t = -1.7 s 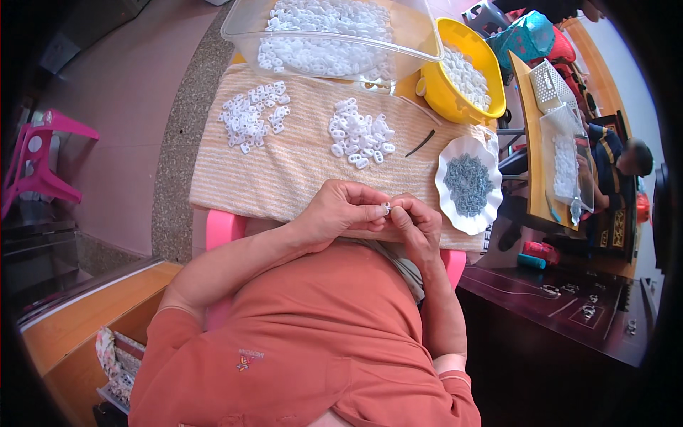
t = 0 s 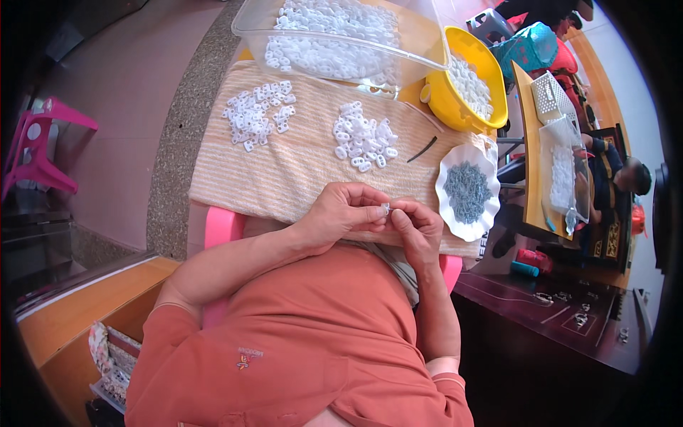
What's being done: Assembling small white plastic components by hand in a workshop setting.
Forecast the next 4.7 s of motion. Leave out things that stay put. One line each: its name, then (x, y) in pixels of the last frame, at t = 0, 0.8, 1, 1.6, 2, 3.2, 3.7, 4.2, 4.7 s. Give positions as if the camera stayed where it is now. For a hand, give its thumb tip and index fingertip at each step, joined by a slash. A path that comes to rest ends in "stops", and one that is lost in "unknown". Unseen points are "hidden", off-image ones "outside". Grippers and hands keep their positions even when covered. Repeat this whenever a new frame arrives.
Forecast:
small white square plastic piece: (385, 208) (379, 197) (375, 187) (371, 183) (369, 181) hidden (374, 187) stops
small white oval plastic cap: (381, 161) (381, 161) (381, 161) (380, 163) (379, 164) (390, 184) (389, 185) (388, 186) (384, 189)
left hand: (382, 209)/(388, 202) (374, 199)/(381, 192) (370, 190)/(375, 181) unknown
right hand: (397, 212)/(390, 205) (398, 187)/(396, 182) (390, 170)/(392, 160) (384, 167)/(387, 165) (384, 172)/(385, 159) (388, 192)/(388, 174) (387, 194)/(387, 175) stops

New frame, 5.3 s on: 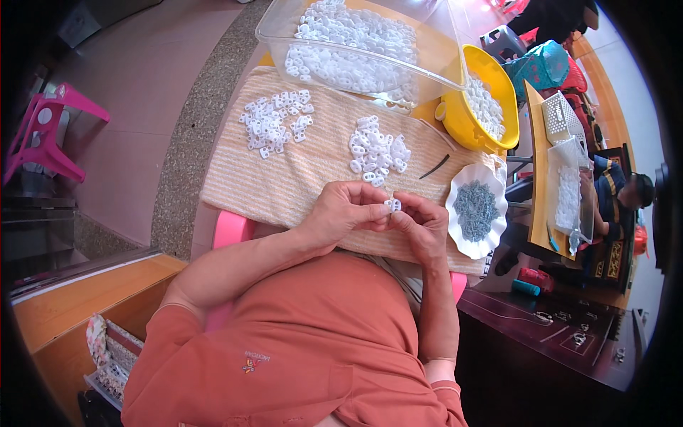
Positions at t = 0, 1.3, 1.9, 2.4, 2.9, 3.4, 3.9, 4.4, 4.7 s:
small white square plastic piece: (390, 205) (393, 215) (387, 206) (388, 205) (367, 171) (266, 99) (259, 99) (264, 110) (265, 114)
small white oval plastic cap: (395, 205) (395, 215) (387, 206) (388, 205) (367, 171) (266, 99) (259, 99) (264, 110) (265, 114)
left hand: (385, 209)/(389, 201) (387, 213)/(386, 213) (384, 209)/(389, 195) (384, 209)/(387, 198) (363, 180)/(364, 164) (270, 106)/(265, 94) (264, 106)/(256, 96) (264, 117)/(259, 105) (266, 121)/(263, 108)
right hand: (394, 215)/(394, 195) (389, 223)/(391, 203) (483, 190)/(485, 183) (496, 164)/(497, 160) (527, 224)/(519, 218) outside (438, 336)/(400, 320) (375, 261)/(367, 249) (373, 253)/(367, 244)

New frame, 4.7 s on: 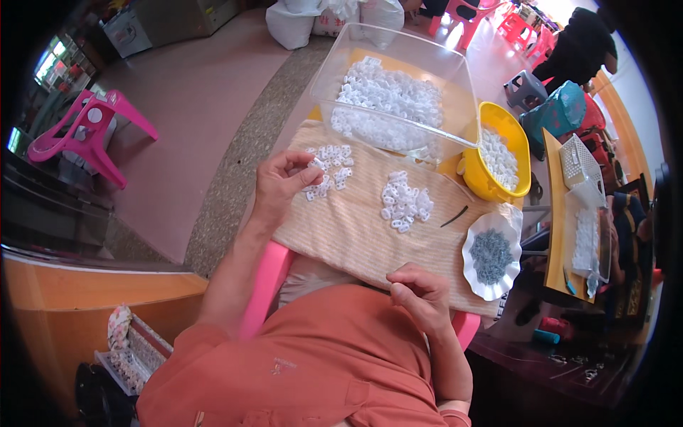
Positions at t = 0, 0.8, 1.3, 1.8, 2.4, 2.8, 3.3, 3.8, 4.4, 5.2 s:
small white square plastic piece: (314, 163) (364, 115) (488, 172) (458, 222) (431, 263) (423, 274) (469, 242) (502, 215) hidden hidden
small white oval plastic cap: (314, 163) (364, 115) (488, 172) (458, 222) (431, 263) (423, 274) (469, 242) (502, 215) hidden hidden
left hand: (315, 169)/(312, 158) (362, 125)/(358, 117) (475, 177)/(483, 172) (465, 201)/(465, 195) (427, 261)/(427, 258) (421, 267)/(416, 266) (422, 254)/(420, 254) (350, 193)/(347, 190) (338, 182)/(333, 183) (368, 195)/(373, 189)
right hand: (395, 287)/(390, 279) (395, 284)/(389, 278) (395, 288)/(390, 281) (422, 278)/(419, 270) (426, 269)/(431, 252) (414, 277)/(422, 262) (477, 234)/(483, 230) (496, 208)/(500, 200) (491, 248)/(495, 239) (470, 275)/(480, 266)

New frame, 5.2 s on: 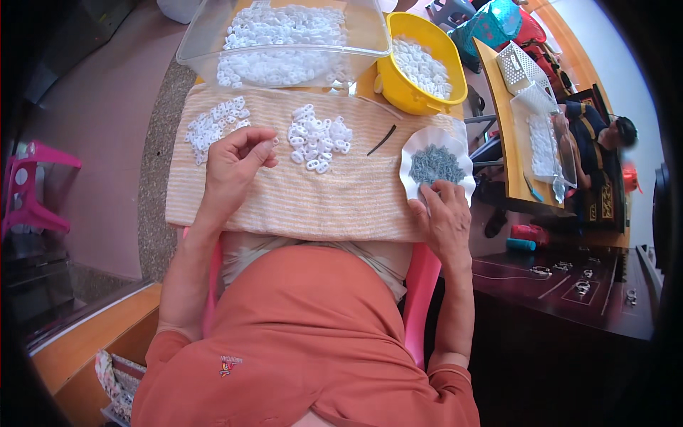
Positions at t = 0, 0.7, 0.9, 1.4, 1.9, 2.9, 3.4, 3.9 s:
small white square plastic piece: (274, 141) (298, 158) (300, 159) (305, 166) (347, 179) (422, 205) stops
left hand: (269, 143)/(274, 134) (291, 162)/(296, 155) (292, 164)/(297, 155) (297, 169)/(305, 161) (396, 203)/(397, 203) (428, 193)/(426, 200) stops
right hand: (418, 201)/(427, 189) (413, 208)/(420, 200) (414, 209)/(418, 203) (419, 206)/(423, 202) (421, 207)/(425, 204) (427, 203)/(430, 198) stops

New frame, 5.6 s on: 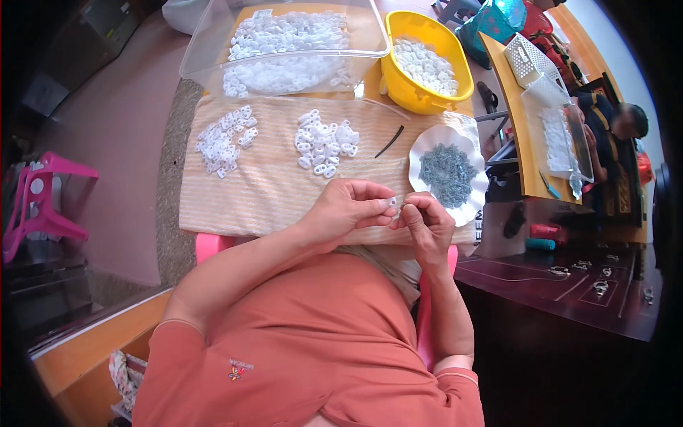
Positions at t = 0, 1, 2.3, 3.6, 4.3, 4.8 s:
small white square plastic piece: (392, 202) (378, 208) (367, 206) (317, 187) hidden hidden
tiny metal spring: (400, 206) (381, 210) (369, 205) hidden hidden hidden
left hand: (386, 199)/(392, 196) (373, 208)/(379, 202) (363, 207)/(368, 200) (311, 193)/(313, 184) unknown
right hand: (407, 205)/(405, 203) (389, 210)/(384, 211) (376, 206)/(370, 204) (343, 191)/(339, 179) (360, 189)/(351, 177) (364, 191)/(347, 178)

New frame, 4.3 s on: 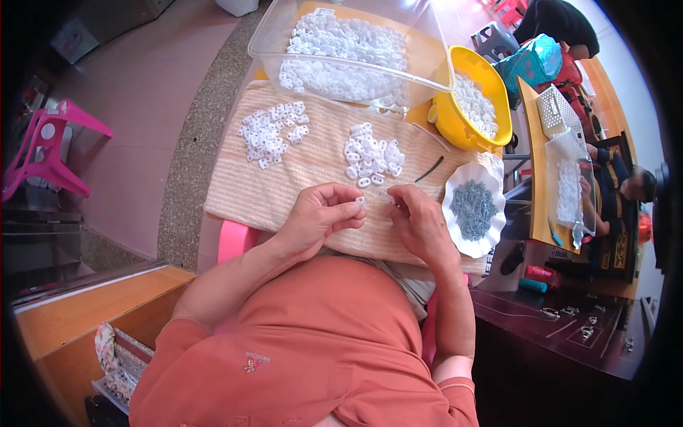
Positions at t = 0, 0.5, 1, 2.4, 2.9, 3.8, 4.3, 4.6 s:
small white square plastic piece: hidden hidden (360, 201) (365, 207) (365, 207) (370, 209) (373, 213) (375, 216)
right hand: (398, 208)/(393, 195) (401, 210)/(389, 195) (393, 209)/(391, 190) (377, 215)/(376, 196) (375, 216)/(375, 196) (376, 218)/(374, 198) (377, 221)/(376, 200) (375, 225)/(375, 204)

